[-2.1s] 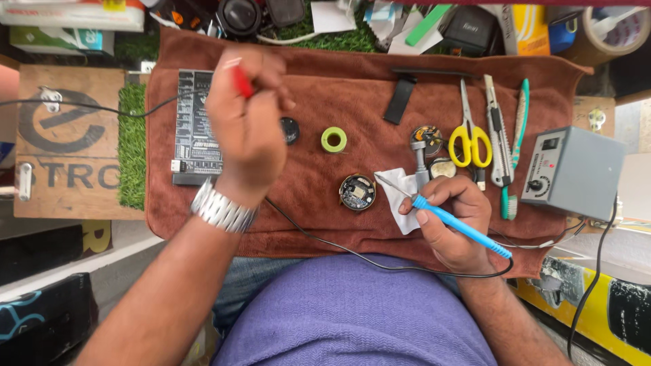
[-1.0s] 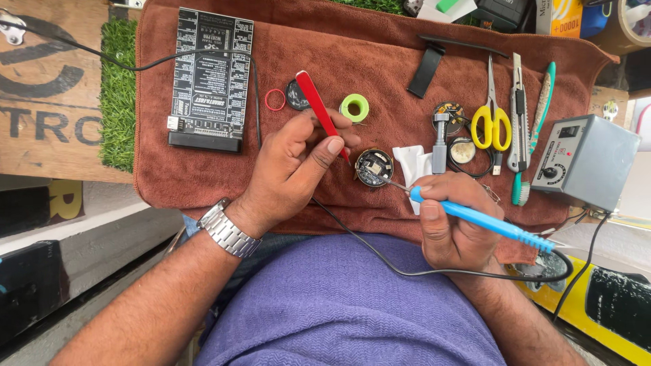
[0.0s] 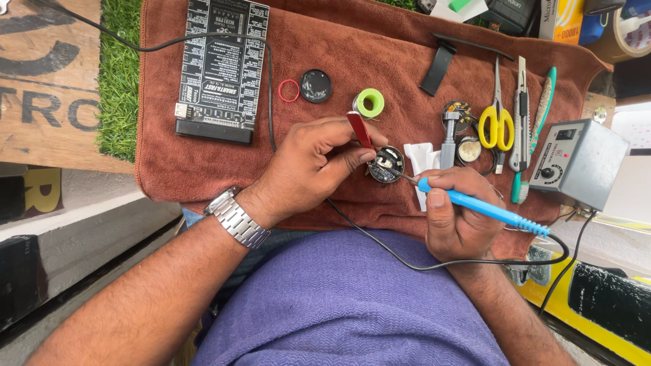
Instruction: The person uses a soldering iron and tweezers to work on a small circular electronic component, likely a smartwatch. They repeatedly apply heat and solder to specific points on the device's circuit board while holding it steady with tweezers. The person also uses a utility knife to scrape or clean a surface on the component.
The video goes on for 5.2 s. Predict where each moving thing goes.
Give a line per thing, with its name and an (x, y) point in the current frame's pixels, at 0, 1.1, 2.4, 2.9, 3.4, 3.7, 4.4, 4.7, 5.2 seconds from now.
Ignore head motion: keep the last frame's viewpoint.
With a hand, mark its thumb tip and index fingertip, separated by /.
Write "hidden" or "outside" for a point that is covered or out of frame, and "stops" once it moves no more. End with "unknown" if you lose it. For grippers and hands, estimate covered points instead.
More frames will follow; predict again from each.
blue soldering iron: (469, 202) (457, 206) (456, 208) (456, 208) (459, 212) (456, 209) (455, 209) (468, 225) (470, 217)
right hand: (434, 189)/(436, 183) (422, 189)/(424, 184) (420, 191)/(423, 185) (421, 192)/(423, 184) (422, 195)/(426, 186) (420, 192)/(423, 185) (418, 192)/(420, 185) (428, 203)/(433, 195) (431, 200)/(436, 191)

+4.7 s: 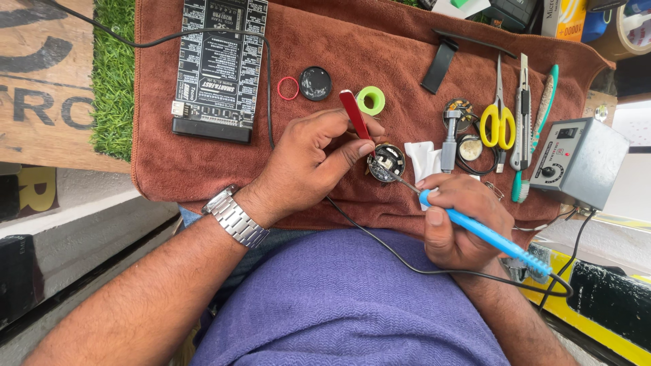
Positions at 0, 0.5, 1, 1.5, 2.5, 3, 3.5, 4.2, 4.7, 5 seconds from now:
blue soldering iron: (470, 225) (472, 217) (470, 215) (470, 213) (468, 211) (469, 212) (469, 213) (468, 213) (484, 238) (491, 239)
red tweezers: (359, 125) (359, 126) (359, 127) (359, 126) (360, 125) (359, 125) (359, 124) (359, 125) (352, 111) (355, 112)
left hand: (369, 147)/(378, 131) (371, 145)/(379, 131) (370, 146)/(378, 132) (370, 148)/(378, 133) (372, 147)/(378, 133) (372, 146)/(378, 131) (370, 146)/(378, 133) (371, 145)/(378, 132) (365, 139)/(368, 124) (351, 141)/(357, 143)
right hand: (429, 202)/(434, 195) (433, 199)/(437, 190) (430, 196)/(435, 188) (429, 195)/(434, 187) (429, 193)/(434, 185) (429, 194)/(434, 186) (429, 195)/(433, 186) (429, 195)/(433, 187) (446, 212)/(451, 202) (459, 213)/(493, 210)

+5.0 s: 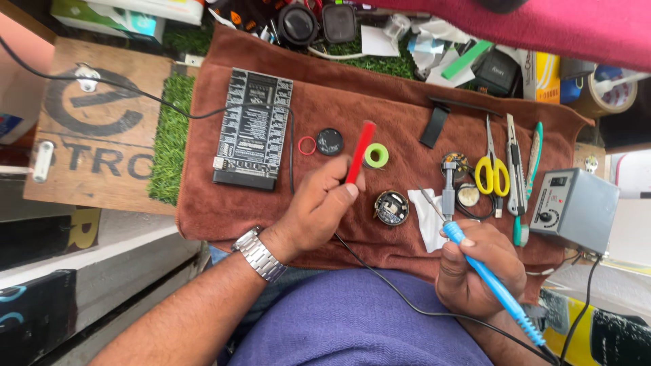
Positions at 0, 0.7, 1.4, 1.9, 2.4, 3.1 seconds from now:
blue soldering iron: (478, 267) (494, 257) (125, 45) hidden hidden hidden
red tweezers: (356, 165) (388, 189) (359, 201) stops
silver utility knife: (515, 166) (515, 166) (515, 166) (515, 166) (515, 166) (548, 144)
left hand: (354, 188)/(359, 189) (374, 202)/(389, 171) (188, 43)/outside outside outside (399, 234)/(406, 189)
right hand: (449, 246)/(476, 241) (474, 257)/(501, 238) (396, 231)/(463, 205) (423, 212)/(471, 187) (472, 166)/(479, 153) (530, 148)/(554, 146)

